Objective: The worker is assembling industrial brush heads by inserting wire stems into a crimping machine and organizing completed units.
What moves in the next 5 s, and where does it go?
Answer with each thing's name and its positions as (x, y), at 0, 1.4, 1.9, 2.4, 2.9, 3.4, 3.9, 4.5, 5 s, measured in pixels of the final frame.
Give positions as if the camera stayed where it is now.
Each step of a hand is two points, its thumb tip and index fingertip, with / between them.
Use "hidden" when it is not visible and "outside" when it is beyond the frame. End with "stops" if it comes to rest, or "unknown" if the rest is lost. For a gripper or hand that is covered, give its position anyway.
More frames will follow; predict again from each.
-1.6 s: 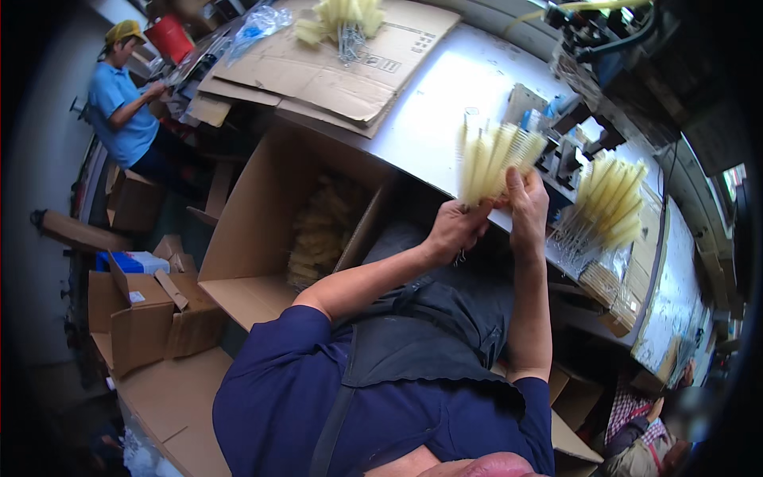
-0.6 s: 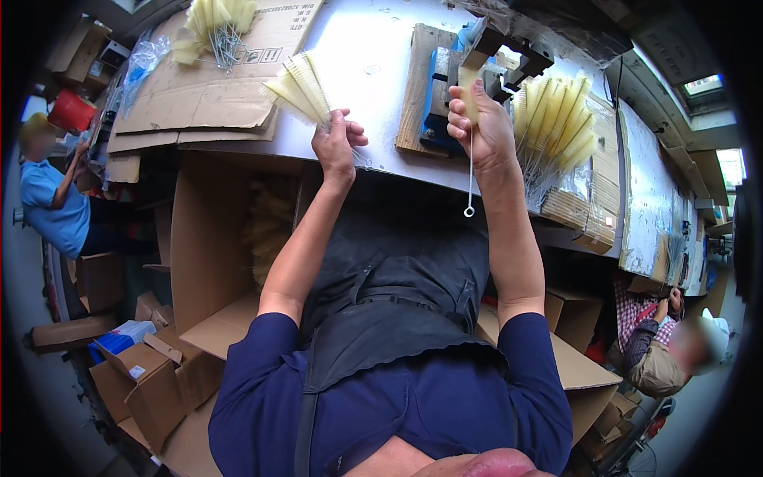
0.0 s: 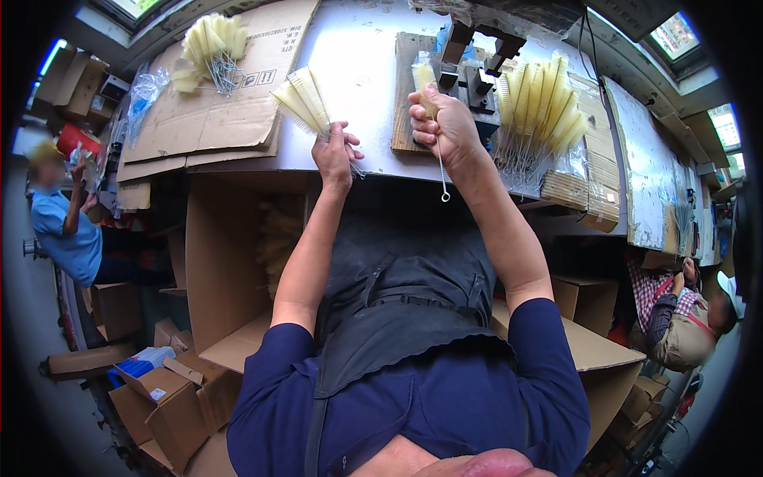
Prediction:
small fan of yellow wire-stem brushes: (306, 105) (308, 104) (297, 109) (397, 127) (277, 140) (298, 104) (301, 105) (306, 100) (311, 101)
yellow wire-stem brush: (427, 93) (492, 99) (507, 93) hidden hidden hidden hidden hidden hidden
yellow wire-stem brush: hidden hidden hidden (431, 110) (443, 102) (451, 62) (444, 88) (487, 101) (487, 99)
left hand: (337, 124)/(346, 125) (337, 125)/(346, 126) (326, 127)/(337, 124) (413, 155)/(430, 160) (317, 151)/(329, 142) (330, 121)/(344, 115) stops
right hand: (432, 88)/(415, 98) (492, 99)/(481, 117) (506, 94)/(500, 110) (429, 124)/(424, 125) (448, 96)/(425, 112) (466, 78)/(436, 93) (444, 75)/(428, 87) (489, 103)/(474, 114) (492, 99)/(481, 112)

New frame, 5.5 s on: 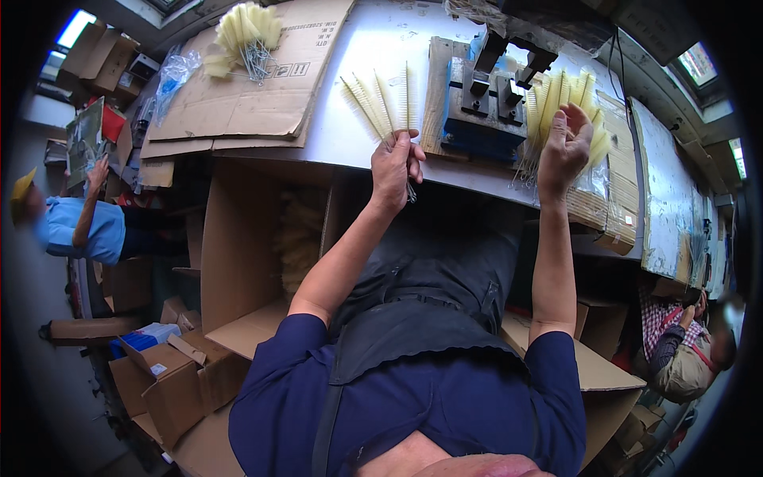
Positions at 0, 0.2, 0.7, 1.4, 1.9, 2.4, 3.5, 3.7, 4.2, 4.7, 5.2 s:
small fan of yellow wire-stem brushes: (384, 110) (416, 122) (360, 135) (336, 100) (331, 108) (342, 101) (390, 132) (366, 130) (348, 120) (351, 95) (347, 99)
yellow wire-stem brush: (408, 101) (449, 112) (475, 103) (469, 96) (512, 113) (517, 115) hidden hidden hidden hidden hidden
yellow wire-stem brush: hidden hidden hidden hidden hidden hidden (473, 106) (482, 101) (486, 74) (489, 106) (515, 109)
left hand: (404, 133)/(416, 135) (438, 154)/(452, 164) (397, 158)/(413, 157) (369, 119)/(383, 116) (363, 122)/(375, 121) (368, 122)/(380, 120) (418, 163)/(442, 164) (401, 153)/(426, 154) (384, 140)/(409, 139) (376, 120)/(395, 120) (371, 119)/(388, 121)
right hand: (558, 111)/(563, 107) (448, 120)/(449, 115) (478, 91)/(461, 104) (467, 81)/(450, 91) (514, 115)/(500, 125) (519, 108)/(509, 120) (474, 105)/(461, 117) (483, 96)/(471, 106) (501, 80)/(465, 90) (491, 108)/(471, 121) (517, 112)/(503, 125)

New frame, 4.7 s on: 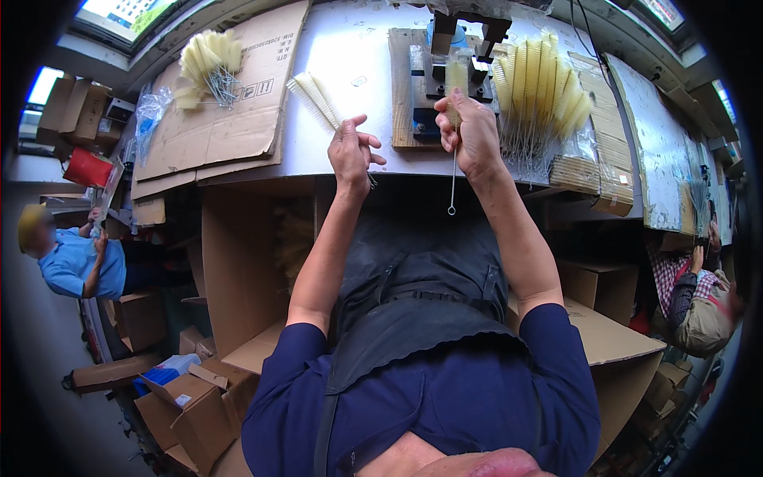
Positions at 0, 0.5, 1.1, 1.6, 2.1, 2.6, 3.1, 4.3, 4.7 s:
small fan of yellow wire-stem brushes: (318, 103) (316, 106) (318, 106) (406, 116) hidden hidden hidden hidden hidden
yellow wire-stem brush: (457, 88) (484, 87) (539, 76) hidden hidden hidden hidden hidden hidden
yellow wire-stem brush: hidden hidden hidden (423, 105) (442, 81) (441, 67) (471, 88) (482, 86) (486, 87)
yellow wire-stem brush: hidden hidden hidden hidden (334, 130) (314, 129) (331, 102) (335, 106) (334, 108)
left hand: (347, 122)/(367, 119) (342, 123)/(361, 121) (339, 124)/(361, 120) (416, 143)/(442, 156) (371, 146)/(405, 147) (345, 137)/(378, 134) (349, 123)/(368, 121) stops
right hand: (459, 90)/(441, 107) (487, 89)/(475, 105) (538, 81)/(525, 98) (429, 115)/(427, 114) (446, 76)/(428, 92) (452, 53)/(420, 74) (475, 92)/(458, 108) (492, 90)/(482, 101) (498, 91)/(488, 105)

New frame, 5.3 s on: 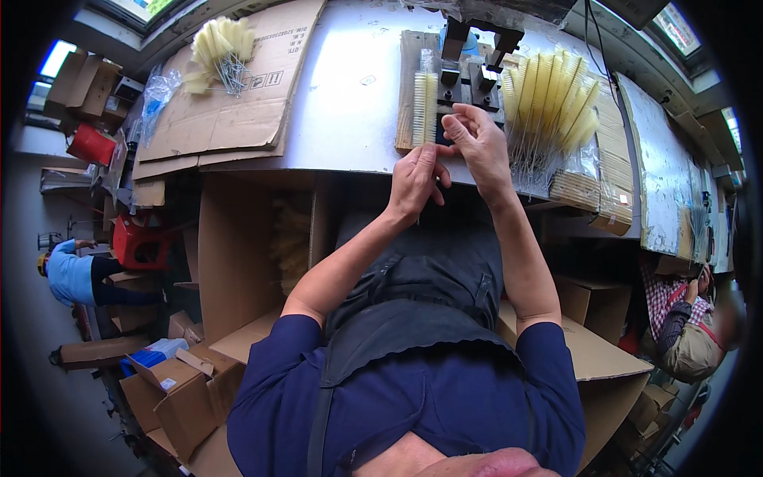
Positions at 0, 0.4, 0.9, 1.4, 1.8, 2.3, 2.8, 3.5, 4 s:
large bundle of yellow wire-stem brushes: (548, 107) (548, 107) (548, 107) (548, 107) (548, 107) (548, 107) (548, 107) (548, 107) (531, 96)
yellow wire-stem brush: (424, 110) (449, 87) (450, 60) (443, 90) (489, 97) (488, 97) (489, 95) (594, 112) hidden
left hand: (425, 143)/(446, 154) (409, 149)/(436, 159) (377, 137)/(404, 143) (359, 127)/(384, 132) (350, 121)/(368, 124) (350, 122)/(366, 123) (354, 123)/(367, 124) (368, 132)/(379, 135) (534, 159)/(499, 117)
right hand: (450, 117)/(455, 111) (454, 90)/(440, 101) (473, 73)/(435, 86) (447, 97)/(428, 108) (493, 102)/(479, 115) (491, 101)/(480, 115) (498, 99)/(487, 109) (595, 113)/(592, 119) (549, 119)/(568, 135)

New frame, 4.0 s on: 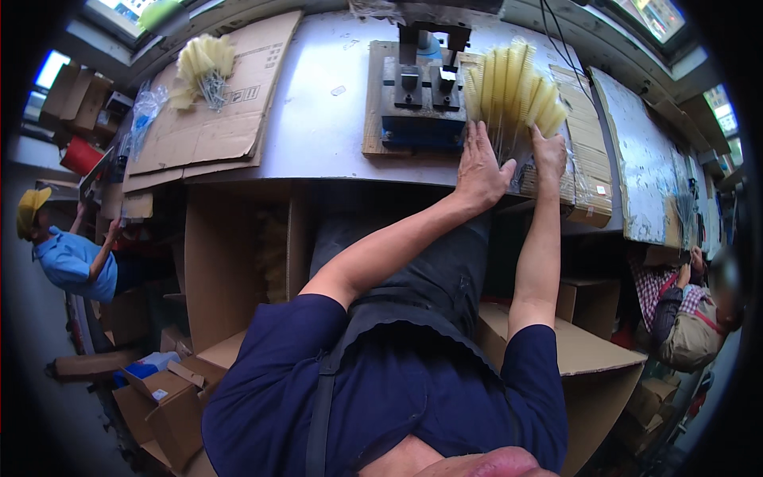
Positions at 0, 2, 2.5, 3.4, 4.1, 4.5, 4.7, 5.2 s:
large bundle of yellow wire-stem brushes: (510, 101) (582, 202) (533, 209) (321, 277) (301, 291) (291, 305) (297, 300) (301, 291)
yellow wire-stem brush: hidden hidden hidden (439, 225) (422, 227) (378, 232) (394, 232) (363, 219)
left hand: (514, 164)/(478, 123) (533, 170)/(535, 142) (468, 268)/(488, 185) (283, 201)/(293, 185) (137, 218)/(135, 218) (379, 245)/(395, 195) (406, 238)/(421, 176) (383, 183)/(393, 180)
right hand: (532, 126)/(553, 142) (488, 317)/(500, 274) (502, 210)/(513, 176) (381, 303)/(365, 279) (368, 305)/(350, 280) (361, 306)/(345, 298) (367, 304)/(349, 294) (367, 302)/(354, 288)

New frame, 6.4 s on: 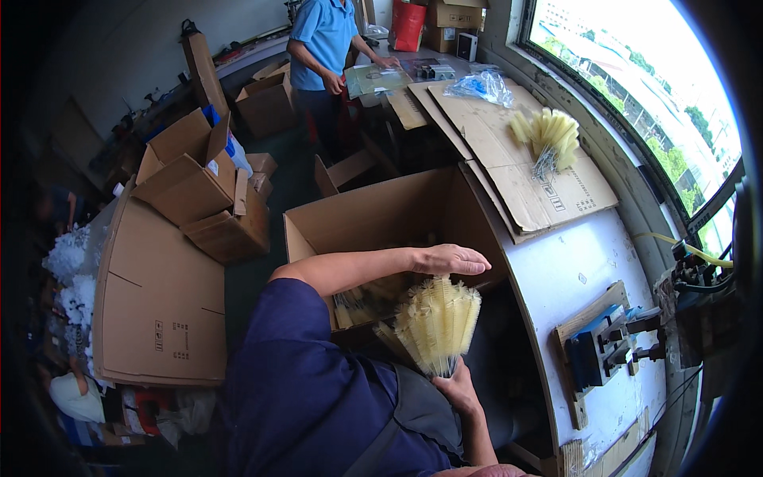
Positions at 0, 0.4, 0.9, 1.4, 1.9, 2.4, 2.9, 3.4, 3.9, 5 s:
large bundle of yellow wire-stem brushes: (436, 324) (441, 329) (435, 338) (424, 310) (419, 305) (417, 307) (468, 300) (628, 462) outside outside
left hand: (483, 273)/(487, 274) (478, 277)/(477, 298) (475, 304)/(483, 308) (457, 238)/(468, 257) (449, 257)/(458, 277) (443, 265)/(454, 278) (478, 252)/(490, 266) (537, 334)/(525, 360) (543, 409)/(525, 414) (495, 400)/(483, 402)
right hand: (434, 379)/(442, 359) (432, 378)/(442, 358) (429, 380)/(440, 361) (414, 364)/(430, 346) (413, 357)/(428, 344) (411, 359)/(425, 347) (441, 347)/(459, 332) outside outside outside

